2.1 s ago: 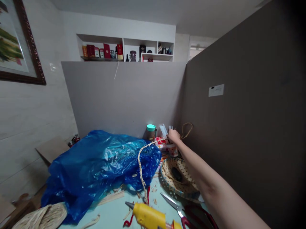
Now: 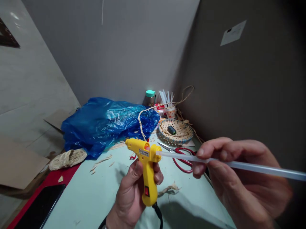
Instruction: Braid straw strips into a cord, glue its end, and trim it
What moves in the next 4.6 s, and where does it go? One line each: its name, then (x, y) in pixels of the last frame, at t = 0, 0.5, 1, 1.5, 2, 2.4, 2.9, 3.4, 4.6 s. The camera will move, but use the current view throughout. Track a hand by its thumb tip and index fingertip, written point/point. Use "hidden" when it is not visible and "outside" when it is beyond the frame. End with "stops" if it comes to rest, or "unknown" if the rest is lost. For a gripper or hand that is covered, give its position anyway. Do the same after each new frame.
yellow hot glue gun: (146, 156) (145, 157) (146, 156) (151, 161) (150, 164) (148, 161) (153, 161) (153, 159) (148, 164)
long translucent glue stick: (229, 164) (229, 164) (232, 160) (238, 164) (236, 161) (245, 162) (247, 186) (248, 154) (195, 141)
left hand: (143, 158)/(150, 159) (140, 159)/(150, 160) (145, 159)/(152, 157) (149, 166)/(156, 161) (157, 174)/(160, 163) (152, 170)/(155, 159) (151, 165)/(158, 164) (153, 164)/(159, 161) (158, 171)/(154, 153)
right hand: (209, 159)/(225, 160) (208, 160)/(227, 162) (195, 159)/(197, 158) (187, 158)/(192, 158) (195, 158)/(195, 160) (188, 157)/(190, 158) (180, 167)/(184, 162) (181, 151)/(186, 159) (181, 142)/(182, 147)

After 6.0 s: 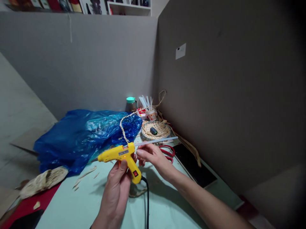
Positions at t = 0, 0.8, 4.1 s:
yellow hot glue gun: (124, 155) (147, 135) hidden
long translucent glue stick: (156, 141) (183, 127) hidden
braided straw cord: (136, 195) (129, 193) (110, 152)
left hand: (128, 157)/(128, 148) (138, 170)/(139, 170) (117, 156)/(121, 163)
right hand: (136, 151)/(135, 153) (146, 147)/(145, 146) unknown

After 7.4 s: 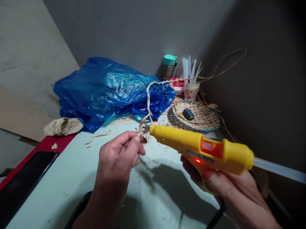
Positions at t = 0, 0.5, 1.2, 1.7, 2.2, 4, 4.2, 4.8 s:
yellow hot glue gun: hidden hidden (204, 160) (203, 167) (202, 168) (180, 172) (190, 189) (190, 189)
long translucent glue stick: hidden hidden (281, 189) (284, 204) (281, 214) (218, 152) (236, 155) (236, 155)
braided straw cord: (141, 129) (138, 128) (138, 129) (138, 128) (139, 128) (130, 128) (149, 145) (164, 158)
left hand: (143, 135)/(147, 143) (142, 134)/(145, 145) (140, 135)/(143, 139) (140, 135)/(144, 138) (139, 136)/(143, 138) (132, 134)/(135, 143) (150, 151)/(151, 164) (165, 160)/(165, 172)

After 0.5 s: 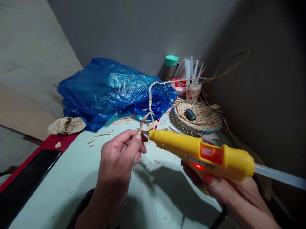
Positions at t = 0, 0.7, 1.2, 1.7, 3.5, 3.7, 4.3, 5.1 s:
yellow hot glue gun: hidden (205, 161) (205, 167) (203, 167) (181, 171) (190, 187) stops
long translucent glue stick: hidden (283, 191) (285, 204) (281, 214) (218, 151) (236, 155) stops
braided straw cord: (141, 128) (140, 129) (140, 128) (141, 128) (133, 128) (151, 144) (165, 157) (167, 160)
left hand: (144, 134)/(147, 144) (142, 135)/(145, 138) (142, 135)/(146, 138) (141, 135)/(145, 138) (134, 134)/(137, 142) (152, 150)/(153, 163) (166, 160)/(167, 171) (167, 165)/(160, 178)

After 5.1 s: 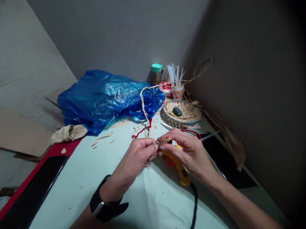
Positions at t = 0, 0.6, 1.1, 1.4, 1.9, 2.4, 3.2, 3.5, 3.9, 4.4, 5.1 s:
braided straw cord: (158, 144) (157, 143) (159, 144) (158, 148) (149, 143) (156, 141) (161, 142) (161, 144) (162, 145) (161, 143) (166, 148)
left hand: (159, 148)/(155, 157) (161, 145)/(163, 143) (160, 146)/(165, 146) (160, 148)/(165, 150) (153, 144)/(155, 146) (157, 142)/(157, 147) (158, 142)/(161, 148) (157, 143)/(162, 147) (155, 145)/(165, 147) (156, 141)/(161, 146) (158, 148)/(168, 151)
right hand: (161, 145)/(159, 147) (164, 140)/(162, 141) (164, 143)/(165, 141) (165, 142)/(168, 146) (191, 125)/(180, 112) (175, 130)/(184, 147) (167, 145)/(163, 143) (166, 146)/(168, 153) (167, 145)/(171, 154) (167, 148)/(164, 140) (171, 150)/(179, 167)

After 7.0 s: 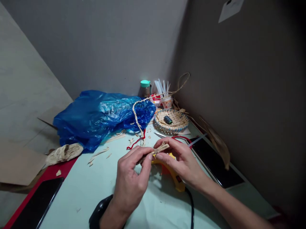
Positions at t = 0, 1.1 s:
left hand: (151, 154)/(158, 154) (150, 149)/(149, 148)
right hand: (156, 153)/(156, 151) (159, 150)/(155, 142)

